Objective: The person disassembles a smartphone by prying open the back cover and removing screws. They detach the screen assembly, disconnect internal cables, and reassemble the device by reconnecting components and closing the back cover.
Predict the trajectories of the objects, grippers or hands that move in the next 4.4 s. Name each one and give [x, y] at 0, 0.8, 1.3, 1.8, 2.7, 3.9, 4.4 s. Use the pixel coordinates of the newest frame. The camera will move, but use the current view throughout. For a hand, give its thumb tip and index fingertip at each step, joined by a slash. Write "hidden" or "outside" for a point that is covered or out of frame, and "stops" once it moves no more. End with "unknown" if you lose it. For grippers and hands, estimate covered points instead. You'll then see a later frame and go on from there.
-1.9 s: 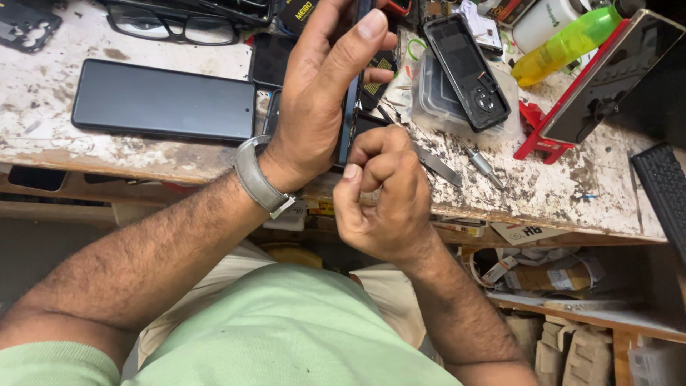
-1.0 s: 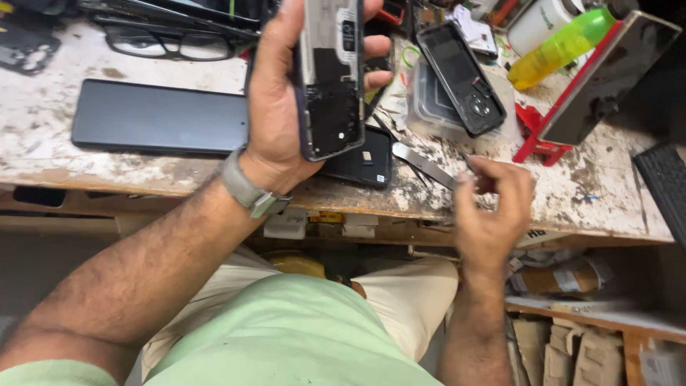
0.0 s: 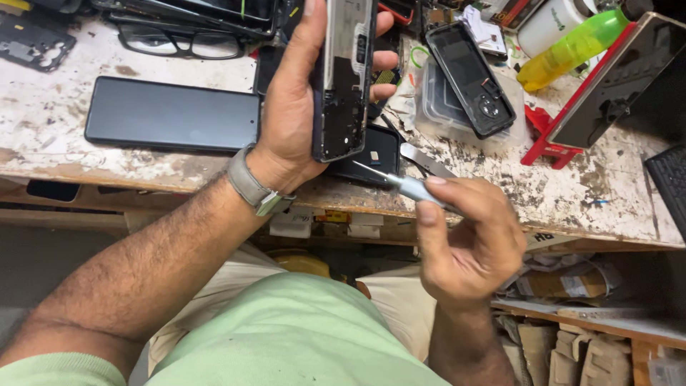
opened Vivo smartphone: [345, 64] [347, 78] [350, 81] [337, 86] [326, 104] [338, 61] [344, 61]
small silver screwdriver: [416, 190] [380, 185] [378, 184] [439, 169] [488, 176] [508, 188] [508, 188]
blue phone mid-frame rim: [345, 64] [347, 78] [350, 81] [337, 86] [326, 104] [340, 51] [352, 54]
black motherboard cover plate: [341, 127] [341, 133] [343, 136] [327, 142] [312, 166] hidden hidden
left hand: [302, 5]/[366, 0] [317, 23]/[372, 16] [321, 29]/[375, 21] [317, 24]/[370, 19] [294, 43]/[367, 60] [311, 4]/[338, 14] [341, 19]/[330, 11]
right hand: [427, 198]/[445, 184] [394, 179]/[399, 168] [381, 195]/[389, 187] [435, 183]/[443, 177] [484, 176]/[498, 175] [404, 142]/[435, 132] [421, 140]/[465, 126]

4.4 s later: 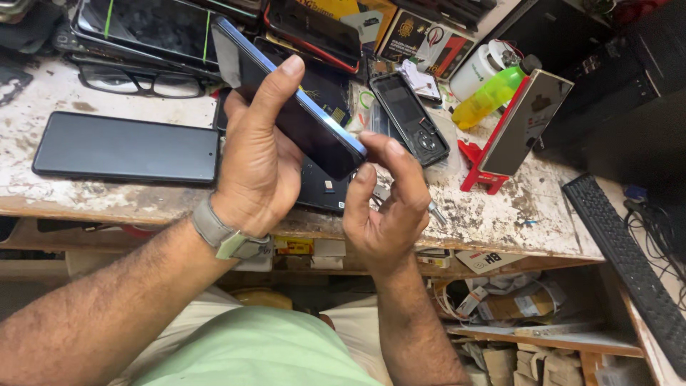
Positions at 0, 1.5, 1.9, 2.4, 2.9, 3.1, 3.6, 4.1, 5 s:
opened Vivo smartphone: [292, 102] [274, 99] [270, 93] [270, 95] [276, 105] [280, 106] [284, 134] [265, 137] [209, 137]
blue phone mid-frame rim: [298, 96] [293, 94] [292, 91] [297, 96] [303, 106] [309, 107] [312, 88] [327, 102] [348, 78]
black motherboard cover plate: hidden hidden hidden hidden hidden hidden hidden [290, 193] [250, 191]
left hand: [286, 68]/[280, 62] [315, 105]/[243, 47] [312, 101]/[244, 44] [288, 90]/[246, 49] [311, 113]/[257, 59] [309, 115]/[267, 56] [278, 112]/[276, 46] [223, 93]/[289, 53] [133, 94]/[221, 57]
right hand: [363, 168]/[395, 155] [339, 163]/[342, 117] [337, 158]/[342, 110] [328, 154]/[341, 112] [329, 154]/[339, 103] [329, 148]/[342, 103] [335, 144]/[353, 98] [349, 146]/[375, 110] [363, 107]/[381, 88]

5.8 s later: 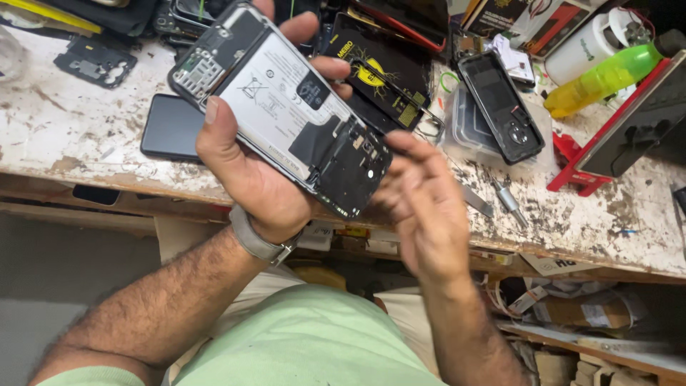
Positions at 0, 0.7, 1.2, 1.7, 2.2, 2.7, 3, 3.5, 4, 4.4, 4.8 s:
opened Vivo smartphone: [282, 109] [407, 214] [398, 189] [394, 196] [390, 196] [383, 203] [376, 202] [382, 195] [397, 197] [392, 194] [390, 194]
black motherboard cover plate: [348, 166] [420, 166] [415, 142] [422, 145] [432, 142] [445, 121] [453, 115] [422, 133] [388, 155] hidden hidden
left hand: [213, 104]/[270, 37] [342, 171]/[440, 206] [343, 156]/[427, 189] [342, 161]/[421, 190] [340, 161]/[418, 191] [329, 166]/[406, 189] [324, 171]/[400, 190] [332, 173]/[402, 181] [368, 189]/[413, 173] [351, 169]/[411, 175] [351, 168]/[411, 185]
right hand: [407, 169]/[400, 139] [447, 149]/[439, 134] [413, 183]/[421, 167] [454, 147]/[452, 152] [460, 142]/[459, 149] [494, 107]/[489, 116] [487, 118]/[491, 117] [430, 175]/[437, 149] [411, 182]/[446, 139] [420, 179]/[437, 135] [418, 181]/[439, 132]

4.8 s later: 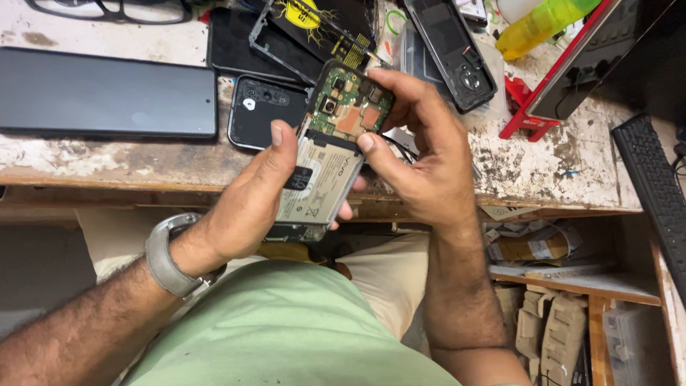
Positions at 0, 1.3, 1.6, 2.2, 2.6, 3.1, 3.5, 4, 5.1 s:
opened Vivo smartphone: [330, 153] [324, 144] [323, 142] [320, 139] [324, 135] [324, 128] [321, 116] [327, 136] [300, 126]
left hand: [276, 125]/[355, 141] [270, 126]/[343, 115] [255, 120]/[344, 130] [255, 116]/[340, 112] [262, 116]/[347, 116] [264, 112]/[343, 125] [274, 89]/[336, 96] [281, 118]/[344, 133] [277, 41]/[328, 60]
right hand: [361, 135]/[379, 74] [357, 139]/[367, 135] [372, 136]/[396, 102] [349, 138]/[364, 130] [365, 132]/[370, 120] [360, 128]/[363, 112] [347, 108]/[355, 92] [359, 137]/[370, 130] [642, 112]/outside

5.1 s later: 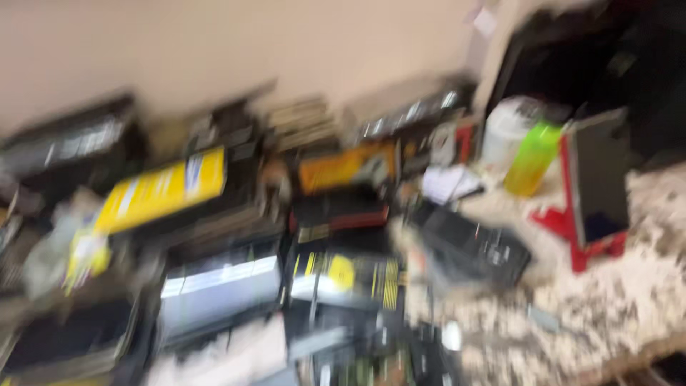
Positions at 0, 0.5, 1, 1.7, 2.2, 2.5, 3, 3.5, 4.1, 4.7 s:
opened Vivo smartphone: [370, 370] [355, 364] outside outside outside outside outside [402, 353] outside outside
left hand: [325, 316]/[371, 291] [315, 331]/[373, 303] outside outside/[388, 365] outside/[395, 363] outside/[387, 354] outside/[391, 348] [398, 371]/[394, 339] outside/[403, 358] outside/[397, 348]
right hand: outside [600, 385]/[674, 333] unknown

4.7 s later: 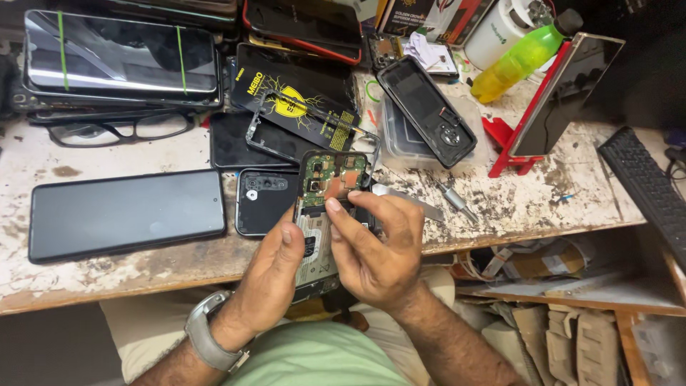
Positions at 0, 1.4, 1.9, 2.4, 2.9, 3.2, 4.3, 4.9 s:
opened Vivo smartphone: [325, 225] [326, 231] [310, 249] [309, 242] [324, 236] [325, 236] [323, 231] [336, 243]
left hand: [292, 228]/[331, 187] [308, 238]/[341, 203] [282, 253]/[316, 217] [293, 253]/[319, 219] [293, 238]/[335, 214] [303, 244]/[339, 218] [302, 245]/[337, 209] [343, 282]/[325, 189]
right hand: [336, 227]/[330, 206] [360, 222]/[386, 171] [335, 236]/[326, 219] [335, 235]/[323, 218] [365, 218]/[350, 205] [360, 218]/[350, 204] [352, 208]/[349, 187] [353, 255]/[356, 210]

